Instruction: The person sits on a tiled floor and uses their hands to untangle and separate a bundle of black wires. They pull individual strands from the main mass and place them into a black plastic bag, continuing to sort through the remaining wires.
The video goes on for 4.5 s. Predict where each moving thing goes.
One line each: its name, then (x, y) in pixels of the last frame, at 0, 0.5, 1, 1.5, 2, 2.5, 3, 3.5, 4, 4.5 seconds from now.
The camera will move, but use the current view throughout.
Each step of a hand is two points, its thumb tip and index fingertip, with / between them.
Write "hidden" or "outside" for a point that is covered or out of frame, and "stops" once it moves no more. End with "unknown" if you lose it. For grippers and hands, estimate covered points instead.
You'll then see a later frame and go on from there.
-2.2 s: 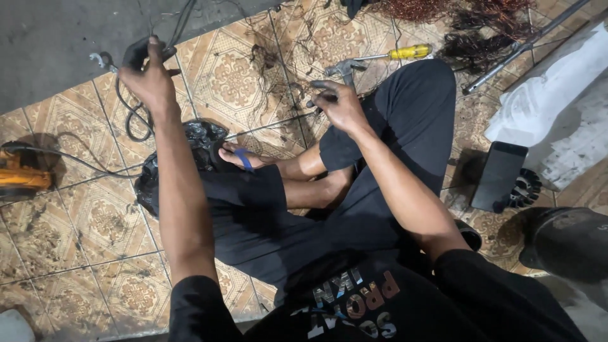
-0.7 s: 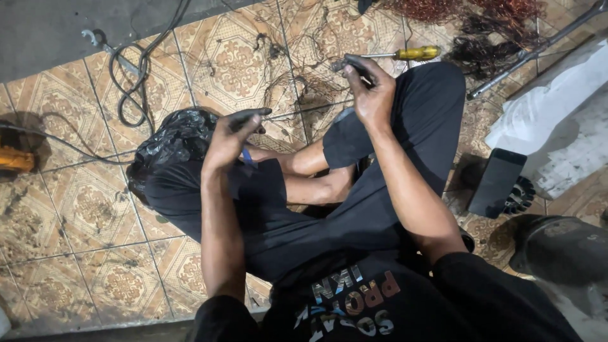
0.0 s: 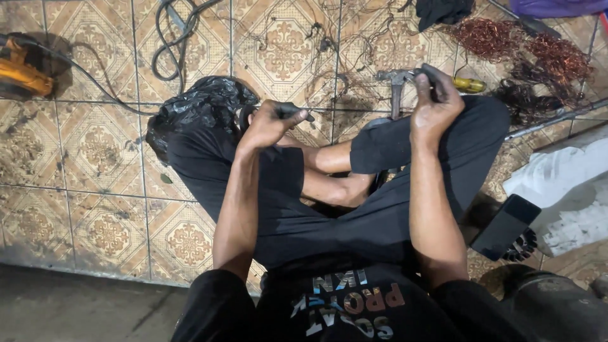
tangled thin dark wire: (350, 95) (350, 91) (349, 96) (356, 113) (343, 107) (348, 130) (339, 128) (327, 112) (318, 98) (319, 79)
left hand: (311, 115)/(309, 118) (292, 100)/(292, 109) (311, 113)/(312, 108) (326, 152)/(338, 134) (335, 135)/(332, 121) (347, 144)/(349, 143) (345, 143)/(349, 126) (312, 137)/(313, 124) (294, 76)/(306, 81) (305, 64)/(311, 58)
right hand: (420, 75)/(424, 66) (440, 76)/(441, 72) (428, 74)/(428, 71) (438, 70)/(438, 67) (353, 102)/(352, 98) (350, 108)/(348, 103) (345, 108)/(352, 99) (378, 81)/(377, 70) (342, 108)/(332, 101) (321, 104)/(317, 90)

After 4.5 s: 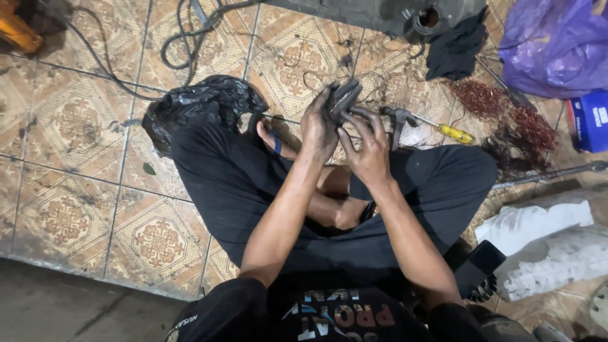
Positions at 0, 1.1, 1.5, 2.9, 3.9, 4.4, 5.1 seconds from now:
tangled thin dark wire: (342, 103) (269, 109) (270, 112) (275, 109) (322, 114) (327, 111) (322, 110)
left hand: (330, 85)/(336, 81) (214, 92)/(250, 90) (227, 78)/(247, 101) (236, 77)/(259, 89) (315, 105)/(320, 136) (320, 102)/(328, 134) (307, 100)/(325, 117)
right hand: (341, 126)/(341, 112) (283, 117)/(283, 111) (286, 113)/(285, 115) (335, 143)/(337, 138) (339, 122)/(345, 107) (354, 119)/(354, 110) (323, 115)/(328, 108)

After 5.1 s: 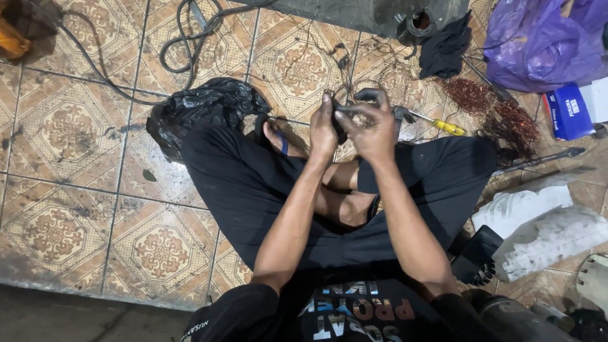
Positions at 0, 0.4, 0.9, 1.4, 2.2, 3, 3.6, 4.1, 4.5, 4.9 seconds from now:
tangled thin dark wire: (340, 106) (347, 107) (345, 105) (309, 113) (341, 121) (330, 114) (326, 106) (274, 113) (330, 117) (349, 122)
left hand: (325, 98)/(342, 114) (340, 101)/(343, 135) (337, 101)/(350, 130) (281, 91)/(301, 111) (339, 109)/(338, 131) (329, 98)/(334, 127) (333, 99)/(338, 113) (247, 93)/(273, 117) (341, 122)/(335, 127) (364, 133)/(354, 143)
right hand: (342, 111)/(347, 103) (352, 102)/(350, 87) (346, 94)/(343, 93) (333, 144)/(333, 139) (351, 121)/(362, 109) (371, 106)/(365, 100) (332, 121)/(343, 119) (344, 152)/(341, 148) (359, 122)/(361, 116) (356, 109)/(366, 99)

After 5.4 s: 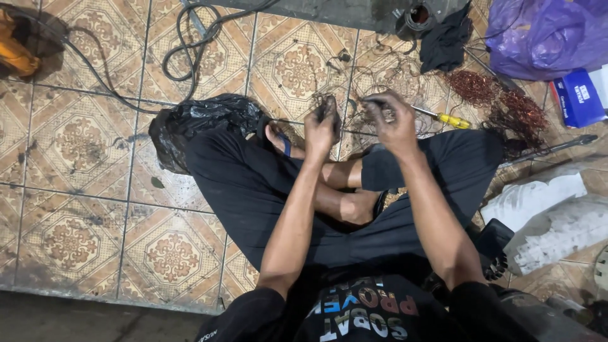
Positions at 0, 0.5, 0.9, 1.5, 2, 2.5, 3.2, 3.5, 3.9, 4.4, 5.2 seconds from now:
tangled thin dark wire: (325, 106) (308, 106) (277, 103) (349, 119) (320, 105) (296, 104) (327, 113) (334, 110) (313, 100) (311, 102) (327, 110)
left hand: (330, 100)/(338, 116) (311, 104)/(326, 116) (277, 90)/(295, 117) (364, 134)/(354, 140) (330, 99)/(327, 120) (302, 89)/(317, 109) (345, 120)/(339, 121) (347, 121)/(342, 129) (321, 97)/(327, 112) (323, 94)/(329, 103) (342, 113)/(339, 121)
right hand: (368, 102)/(364, 99) (327, 123)/(341, 110) (340, 141)/(339, 135) (350, 122)/(367, 106) (353, 113)/(351, 108) (322, 126)/(335, 111) (342, 122)/(349, 108) (345, 115)/(361, 102) (355, 112)/(355, 110) (330, 119)/(336, 110) (356, 121)/(358, 118)

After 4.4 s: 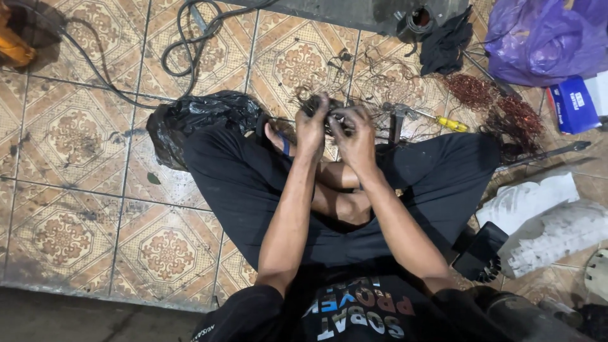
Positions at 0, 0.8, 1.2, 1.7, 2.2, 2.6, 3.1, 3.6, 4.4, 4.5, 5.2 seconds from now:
tangled thin dark wire: (312, 102) (328, 109) (341, 111) (302, 97) (296, 97) (305, 97) (294, 96) (267, 98) (317, 98) (326, 101) (343, 117)
left hand: (324, 93)/(330, 103) (343, 113)/(340, 121) (355, 123)/(351, 133) (311, 90)/(313, 117) (304, 89)/(311, 113) (328, 100)/(325, 107) (310, 88)/(316, 101) (268, 92)/(275, 100) (328, 102)/(326, 114) (339, 112)/(336, 119) (353, 136)/(346, 138)
right hand: (331, 119)/(337, 110) (357, 121)/(359, 118) (362, 107)/(367, 100) (368, 111)/(366, 108) (353, 115)/(350, 103) (332, 131)/(326, 123) (322, 137)/(343, 116) (314, 146)/(322, 122) (373, 104)/(373, 106) (369, 99)/(370, 100) (369, 100)/(388, 103)

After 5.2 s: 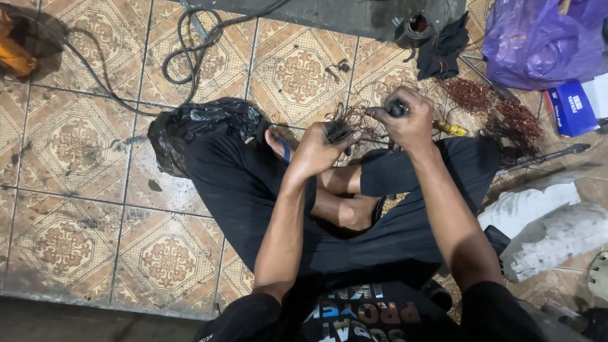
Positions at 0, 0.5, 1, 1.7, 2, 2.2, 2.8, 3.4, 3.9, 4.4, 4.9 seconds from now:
tangled thin dark wire: (344, 125) (341, 117) (307, 108) (290, 107) (274, 107) (276, 104) (262, 109) (270, 112) (337, 100) (347, 104) (345, 110)
left hand: (354, 144)/(347, 146) (354, 132)/(349, 142) (318, 109)/(321, 125) (307, 99)/(310, 105) (277, 98)/(289, 115) (288, 97)/(298, 117) (268, 99)/(285, 117) (274, 97)/(284, 115) (352, 124)/(347, 127) (356, 133)/(347, 132) (357, 123)/(346, 116)
right hand: (369, 109)/(388, 111) (361, 96)/(379, 95) (349, 112)/(351, 103) (347, 118)/(354, 106) (340, 134)/(341, 116) (353, 116)/(355, 110) (424, 92)/(418, 83) (333, 133)/(333, 112) (325, 113)/(321, 79) (314, 96)/(329, 96) (340, 85)/(351, 103)

